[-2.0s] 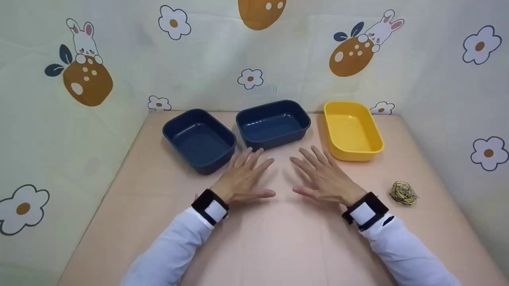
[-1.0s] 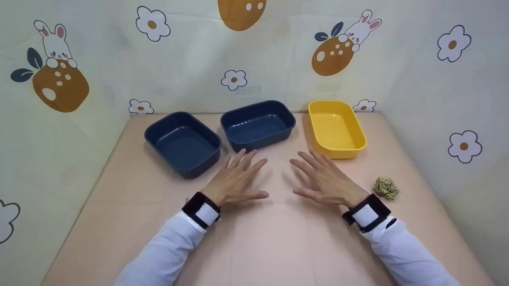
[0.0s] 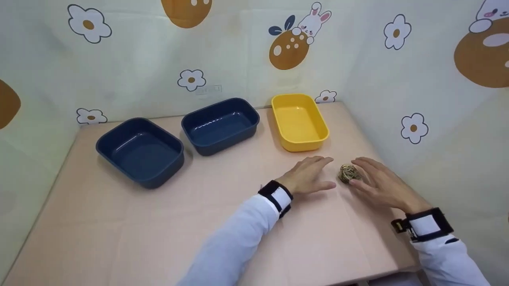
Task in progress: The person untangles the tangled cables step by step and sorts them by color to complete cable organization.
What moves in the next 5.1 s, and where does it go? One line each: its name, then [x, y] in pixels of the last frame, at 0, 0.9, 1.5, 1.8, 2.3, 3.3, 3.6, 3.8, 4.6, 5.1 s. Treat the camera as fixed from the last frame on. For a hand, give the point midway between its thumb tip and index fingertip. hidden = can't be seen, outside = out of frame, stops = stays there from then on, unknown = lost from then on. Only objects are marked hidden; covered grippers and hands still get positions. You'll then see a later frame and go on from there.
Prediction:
tangled bundle of cables: [348, 174] [339, 175] [278, 162] [250, 156] [228, 153] [224, 147] [218, 148] [212, 145] [190, 144] [181, 142]
white cable: hidden hidden hidden hidden hidden hidden [243, 146] [238, 142] [237, 140] [235, 137]
left hand: [329, 174] [329, 176] [268, 158] [241, 149] [228, 140] [235, 146] [230, 147] [224, 146] [206, 144] [197, 144]
right hand: [347, 174] [342, 181] [285, 168] [258, 164] [233, 160] [237, 151] [242, 148] [246, 144] [260, 139] [265, 141]

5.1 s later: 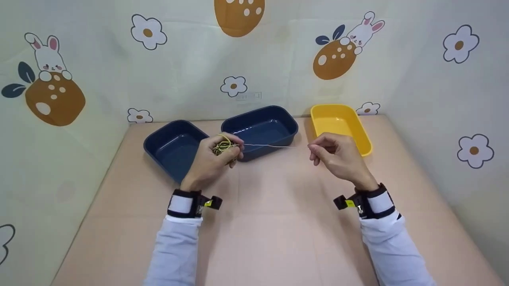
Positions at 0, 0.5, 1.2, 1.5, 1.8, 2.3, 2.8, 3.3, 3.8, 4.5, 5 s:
tangled bundle of cables: [225, 148] [226, 155] [206, 147] [201, 145] [202, 145] [209, 145] [212, 147] [235, 151] [253, 159] [256, 161] [249, 159]
white cable: [278, 146] [286, 139] [298, 107] [286, 117] [273, 125] [257, 127] stops
white cable: hidden hidden hidden hidden hidden hidden hidden hidden hidden [272, 159] [277, 147]
left hand: [238, 150] [239, 161] [219, 149] [214, 144] [215, 144] [223, 146] [227, 148] [245, 152] [257, 162] [269, 164] [261, 162]
right hand: [306, 152] [323, 136] [331, 128] [320, 123] [306, 121] [287, 129] [283, 131] [277, 140] [265, 162] [270, 163] [283, 151]

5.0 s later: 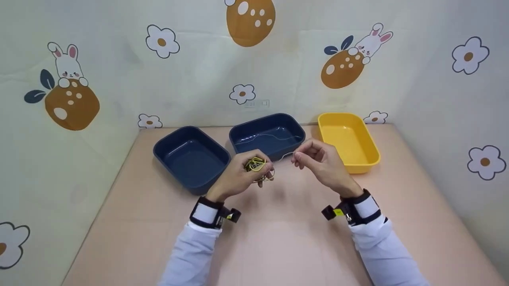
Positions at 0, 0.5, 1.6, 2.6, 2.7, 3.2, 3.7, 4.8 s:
tangled bundle of cables: [257, 166] [260, 169] [241, 160] [243, 163] [237, 162] [222, 155] [222, 155] [232, 156]
white cable: [285, 155] [287, 158] [281, 153] [286, 150] [288, 147] [294, 127] [277, 138] [271, 152]
left hand: [269, 170] [272, 174] [253, 162] [252, 168] [247, 166] [229, 154] [230, 153] [241, 155]
right hand: [291, 159] [293, 158] [304, 148] [326, 134] [332, 132] [334, 125] [299, 124] [286, 133]

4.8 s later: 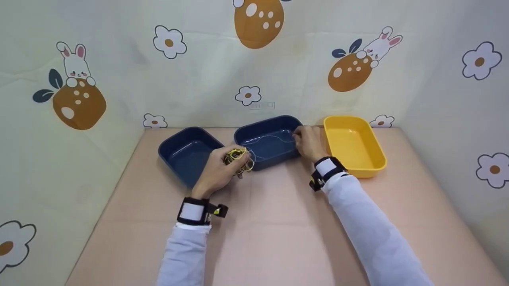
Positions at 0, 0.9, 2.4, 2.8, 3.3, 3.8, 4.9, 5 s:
tangled bundle of cables: [237, 158] [265, 162] [265, 164] [258, 160] [253, 160] [250, 162] [227, 148] [227, 148]
white cable: hidden [282, 163] [289, 159] [294, 159] [301, 153] [301, 149] [301, 138] [292, 133]
left hand: [247, 158] [273, 162] [277, 169] [268, 163] [264, 164] [260, 168] [235, 149] [235, 148]
right hand: [291, 135] [282, 166] [292, 165] [302, 155] [315, 145] [331, 137] [326, 129] [314, 129]

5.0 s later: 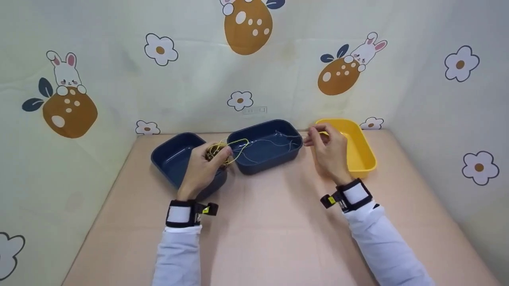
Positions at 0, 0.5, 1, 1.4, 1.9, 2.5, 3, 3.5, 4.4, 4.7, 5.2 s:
tangled bundle of cables: [220, 153] [221, 153] [228, 154] [239, 158] [249, 161] [239, 159] [231, 159] [233, 166] [216, 160] [215, 167] [203, 162]
white cable: [284, 137] [260, 143] hidden hidden hidden hidden hidden hidden hidden hidden hidden
yellow cable: hidden hidden hidden [263, 147] [270, 150] [273, 149] [266, 153] [267, 158] [258, 154] [267, 154] [304, 139]
left hand: [227, 153] [230, 153] [237, 156] [248, 158] [256, 157] [248, 154] [242, 157] [248, 172] [228, 160] [227, 168] [215, 161]
right hand: [305, 132] [266, 149] [258, 153] [267, 153] [271, 160] [284, 156] [282, 161] [280, 160] [292, 159] [303, 149] [314, 142]

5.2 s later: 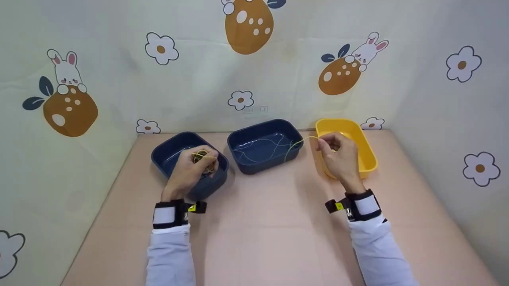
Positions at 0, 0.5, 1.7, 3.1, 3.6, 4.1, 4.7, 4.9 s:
tangled bundle of cables: [204, 161] [183, 151] [185, 150] [255, 162] [254, 162] [253, 164] [247, 163] [246, 164]
yellow cable: [305, 139] [275, 132] [207, 185] [180, 171] stops
left hand: [215, 160] [186, 143] [180, 141] [263, 154] [264, 154] [265, 157] [259, 160] [257, 162]
right hand: [315, 142] [279, 145] [218, 176] [270, 166] [276, 162] [278, 162] [291, 155] [295, 151]

